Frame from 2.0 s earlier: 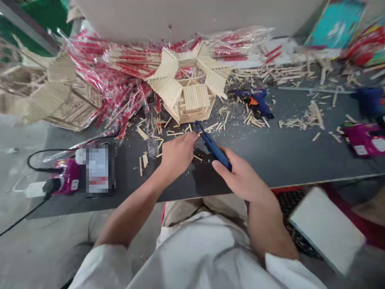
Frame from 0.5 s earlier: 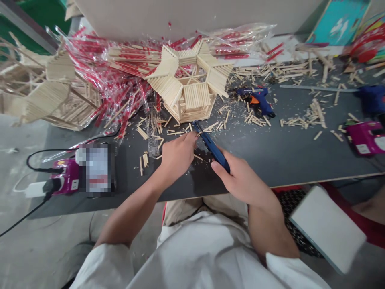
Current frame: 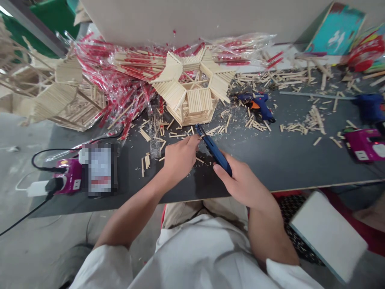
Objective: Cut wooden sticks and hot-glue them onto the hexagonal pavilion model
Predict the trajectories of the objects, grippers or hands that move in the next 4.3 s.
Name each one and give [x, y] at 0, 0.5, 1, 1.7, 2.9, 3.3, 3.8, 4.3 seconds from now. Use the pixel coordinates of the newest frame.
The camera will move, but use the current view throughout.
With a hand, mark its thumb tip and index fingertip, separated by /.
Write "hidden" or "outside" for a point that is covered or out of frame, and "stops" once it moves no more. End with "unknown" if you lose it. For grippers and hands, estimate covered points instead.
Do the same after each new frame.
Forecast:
blue-handled cutters: [214, 150] [212, 148] [212, 148] [211, 146] [209, 146] [211, 144] [237, 149] [264, 147]
left hand: [193, 144]/[198, 141] [194, 143]/[196, 141] [195, 142]/[195, 141] [197, 139]/[194, 139] [194, 138]/[194, 139] [195, 138]/[195, 137] [197, 139]/[195, 138] [201, 144]/[201, 143]
right hand: [215, 163]/[209, 149] [214, 159]/[217, 168] [215, 159]/[216, 166] [210, 156]/[215, 165] [211, 157]/[217, 164] [212, 156]/[218, 164] [234, 160]/[240, 158] [258, 155]/[280, 142]

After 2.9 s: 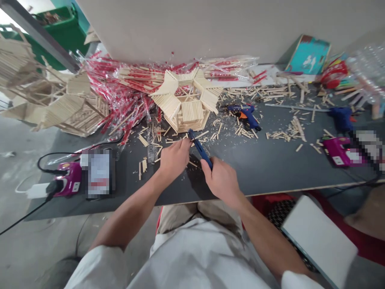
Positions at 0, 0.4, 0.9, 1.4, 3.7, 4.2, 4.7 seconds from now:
blue-handled cutters: [201, 150] [203, 149] [225, 153] [251, 152] stops
blue glue gun with orange trigger: [245, 114] [245, 114] [245, 114] [245, 114] [245, 114] [245, 110] [258, 95]
long wooden stick: [191, 142] [192, 141] hidden hidden [184, 157] hidden hidden
left hand: [188, 144]/[189, 144] [189, 143]/[189, 143] [191, 144]/[190, 144] [194, 149]/[195, 148] [197, 151]/[202, 147] [196, 151]/[202, 150] [197, 146]/[199, 142]
right hand: [203, 161]/[209, 168] [204, 160]/[210, 168] [223, 163]/[230, 162] [246, 160]/[265, 148] [226, 258]/[210, 248] [244, 113]/[251, 112] [255, 110]/[264, 100]

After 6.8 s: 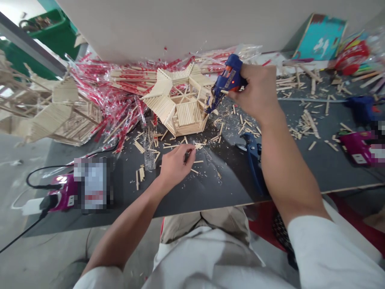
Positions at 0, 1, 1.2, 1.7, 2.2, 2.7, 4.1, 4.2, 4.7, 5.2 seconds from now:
blue glue gun with orange trigger: [228, 79] [230, 77] [231, 75] [232, 71] [233, 68] [252, 59] [253, 107] [253, 107] [253, 107] hidden
short wooden stick piece: hidden hidden hidden hidden hidden [189, 142] [192, 143] [192, 144] [194, 144] [206, 107]
left hand: [193, 151]/[194, 149] [192, 151]/[194, 148] [192, 151]/[194, 149] [193, 151]/[194, 149] [193, 151]/[194, 145] [188, 141]/[190, 142] [194, 149]/[194, 149] [195, 150]/[195, 150] [193, 148]/[195, 157] [195, 149]/[203, 158]
right hand: [229, 92]/[229, 88] [227, 91]/[232, 85] [228, 90]/[231, 83] [229, 89]/[232, 79] [235, 81]/[233, 71] [244, 75]/[250, 60] [197, 152]/[193, 150] [197, 152]/[196, 151] [199, 154]/[199, 154] [209, 120]/[201, 103]

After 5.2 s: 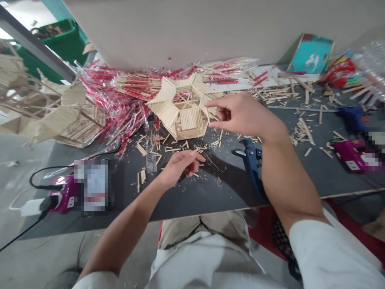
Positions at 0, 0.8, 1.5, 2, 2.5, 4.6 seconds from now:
left hand: [197, 152]/[204, 162] [202, 158]/[209, 169] [206, 163]/[210, 171] [208, 164]/[210, 171] [207, 167]/[208, 168] [202, 108]/[207, 109]
right hand: [211, 125]/[203, 110] [205, 126]/[198, 115] [205, 126]/[200, 116] [206, 126]/[200, 116] [210, 127]/[202, 113] [208, 124]/[206, 117]

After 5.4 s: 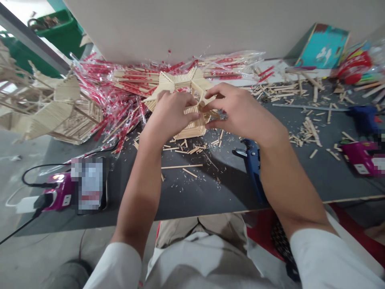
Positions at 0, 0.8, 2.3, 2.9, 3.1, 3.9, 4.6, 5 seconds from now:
long wooden stick: [182, 166] [182, 166] [179, 167] [179, 155] [216, 129] [210, 145] [205, 140] [204, 140]
left hand: [198, 114]/[197, 106] [203, 126]/[201, 112] [197, 127]/[194, 105] [189, 112]/[190, 106] [211, 133]/[204, 139] [217, 134]/[216, 143] [209, 127]/[211, 135] [209, 127]/[210, 136]
right hand: [206, 125]/[201, 116] [206, 124]/[198, 116] [206, 167]/[204, 164] [210, 155]/[210, 159] [234, 141]/[234, 143] [215, 111]/[211, 106] [208, 107]/[203, 109] [208, 109]/[203, 109]

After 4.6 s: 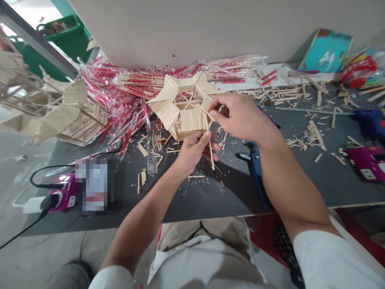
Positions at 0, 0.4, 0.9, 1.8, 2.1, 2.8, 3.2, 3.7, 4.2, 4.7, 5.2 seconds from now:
blue-handled cutters: [256, 164] [256, 164] [256, 164] [256, 164] [256, 164] [256, 164] [256, 164] [256, 164] [261, 169] [260, 169] [254, 172]
long wooden stick: [210, 144] [209, 144] [209, 144] [208, 144] [209, 144] [207, 143] [209, 151] [208, 158] [206, 159] [204, 155] [202, 150]
left hand: [213, 131]/[215, 138] [213, 131]/[214, 139] [213, 132]/[215, 139] [206, 130]/[214, 136] [207, 131]/[213, 135] [209, 132]/[208, 139] [206, 155]/[202, 165] [204, 161]/[196, 169] [201, 161]/[194, 169] [198, 159]/[192, 167] [200, 155]/[206, 151]
right hand: [213, 111]/[208, 113] [213, 113]/[207, 113] [213, 112]/[207, 113] [206, 114]/[210, 114] [206, 115]/[209, 114] [208, 113]/[209, 105] [242, 136]/[239, 131] [239, 180]/[234, 174] [254, 185]/[278, 157] [262, 179]/[276, 162] [263, 180]/[256, 166]

